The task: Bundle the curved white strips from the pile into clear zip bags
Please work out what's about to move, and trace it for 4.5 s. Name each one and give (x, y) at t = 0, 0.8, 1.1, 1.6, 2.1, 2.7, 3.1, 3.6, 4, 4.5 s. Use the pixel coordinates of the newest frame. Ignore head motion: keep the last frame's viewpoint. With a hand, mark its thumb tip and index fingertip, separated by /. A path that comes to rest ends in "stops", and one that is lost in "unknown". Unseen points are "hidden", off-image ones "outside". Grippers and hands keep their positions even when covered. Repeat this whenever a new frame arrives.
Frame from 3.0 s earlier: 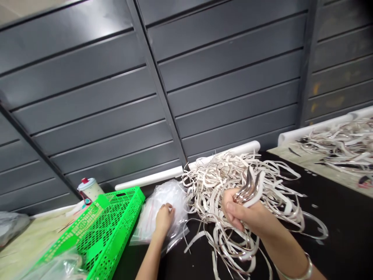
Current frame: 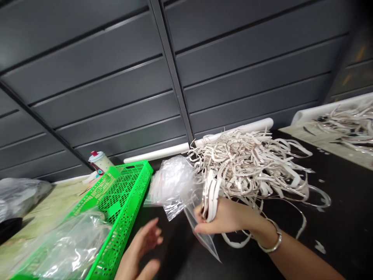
bundle of curved white strips: (211, 196) (259, 168) (227, 186) (235, 192) (243, 184) (249, 178) (247, 186) (238, 196) (244, 181) (248, 183)
clear zip bag: (201, 229) (203, 192) (194, 196) (189, 195) (192, 190) (200, 188) (198, 189) (196, 191) (198, 191) (200, 191)
left hand: (164, 244)/(160, 210) (187, 184)/(188, 186) (188, 191)/(191, 192) (181, 195)/(184, 194) (182, 192)/(178, 182) (192, 182)/(196, 179) (193, 181)/(196, 179) (192, 181)/(195, 177) (192, 181)/(196, 176) (192, 186)/(189, 178)
right hand: (199, 230)/(208, 232) (237, 170)/(236, 185) (207, 194)/(208, 204) (213, 206)/(212, 215) (205, 184)/(204, 187) (210, 176)/(210, 180) (206, 180)/(200, 177) (195, 187)/(197, 187) (202, 182)/(199, 188) (203, 180)/(199, 184)

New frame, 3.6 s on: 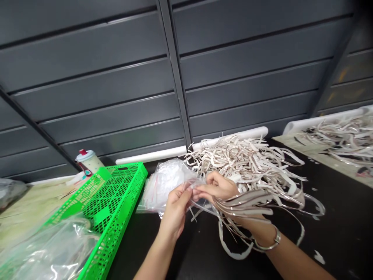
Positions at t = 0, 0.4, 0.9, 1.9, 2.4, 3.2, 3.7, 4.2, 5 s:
bundle of curved white strips: (245, 205) (252, 188) (258, 190) (248, 214) (226, 209) (189, 212) (213, 223) (203, 214) (188, 235)
clear zip bag: (200, 198) (201, 198) (204, 198) (197, 208) (197, 205) (188, 208) (209, 211) (201, 200) (189, 250)
left hand: (198, 187)/(199, 182) (197, 187)/(199, 181) (195, 192)/(191, 184) (193, 202)/(197, 201) (215, 220)/(224, 215) (173, 193)/(173, 198) (177, 193)/(173, 186) (181, 181)/(179, 184) (170, 242)/(170, 249)
right hand: (199, 193)/(200, 193) (207, 188)/(203, 194) (209, 186)/(204, 190) (203, 222)/(206, 231) (190, 204)/(185, 207) (211, 231)/(203, 214) (216, 186)/(217, 193) (212, 177)/(214, 179) (196, 227)/(200, 229)

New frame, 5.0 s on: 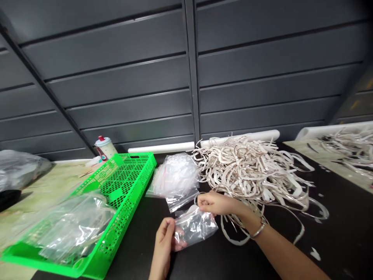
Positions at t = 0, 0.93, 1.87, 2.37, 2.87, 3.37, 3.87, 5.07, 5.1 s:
bundle of curved white strips: (192, 218) (195, 215) (142, 219) (99, 222) stops
clear zip bag: (194, 226) (198, 229) (121, 208) (82, 225) (87, 220) stops
tangled pile of white strips: (251, 170) (251, 170) (251, 170) (251, 170) (251, 170) (251, 170) (242, 166) (235, 166) (236, 166)
left hand: (177, 219)/(175, 226) (186, 235)/(188, 242) (93, 202)/(93, 208) (43, 225)/(48, 225) (118, 208)/(112, 198) (207, 207)/(202, 196) (204, 205)/(207, 201) (205, 206)/(210, 207) (205, 207)/(210, 207)
right hand: (200, 211)/(204, 212) (215, 232)/(217, 240) unknown

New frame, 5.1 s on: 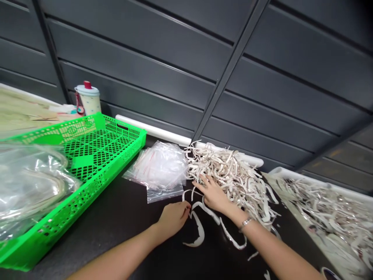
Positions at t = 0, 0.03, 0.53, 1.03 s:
right hand: (208, 192)/(195, 179) (207, 194)/(193, 181) (212, 171)/(209, 171) (229, 156)/(233, 154)

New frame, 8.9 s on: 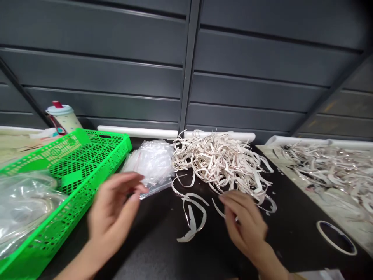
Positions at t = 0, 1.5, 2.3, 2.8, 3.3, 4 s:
curved white strip: (192, 226) (193, 226) (177, 195) (172, 200) (167, 203) (167, 208)
left hand: (146, 191)/(146, 178) (165, 181)/(164, 184) (173, 188)/(174, 189) (169, 183)/(173, 186) (169, 184)/(172, 183) (170, 184)/(172, 187)
right hand: (222, 206)/(213, 197) (180, 212)/(178, 197) (184, 193)/(183, 191) (181, 199)/(182, 204) (191, 188)/(184, 192) (189, 187)/(188, 191)

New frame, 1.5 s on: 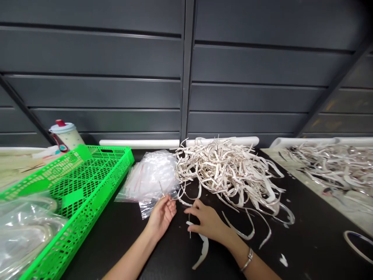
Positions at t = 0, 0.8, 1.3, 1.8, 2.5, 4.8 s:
curved white strip: (205, 246) (184, 210) (179, 217) (174, 221) (175, 227) (182, 218)
curved white strip: (199, 193) (199, 193) (199, 193) (199, 193) (192, 196) (177, 211)
left hand: (171, 196)/(169, 199) (179, 203)/(180, 204) (175, 198)/(179, 200) (175, 198)/(178, 197) (176, 199)/(178, 201) unknown
right hand: (189, 230)/(185, 213) (192, 208)/(191, 205) (189, 216)/(190, 221) (199, 202)/(191, 207) (196, 201)/(196, 205) (187, 216)/(188, 215)

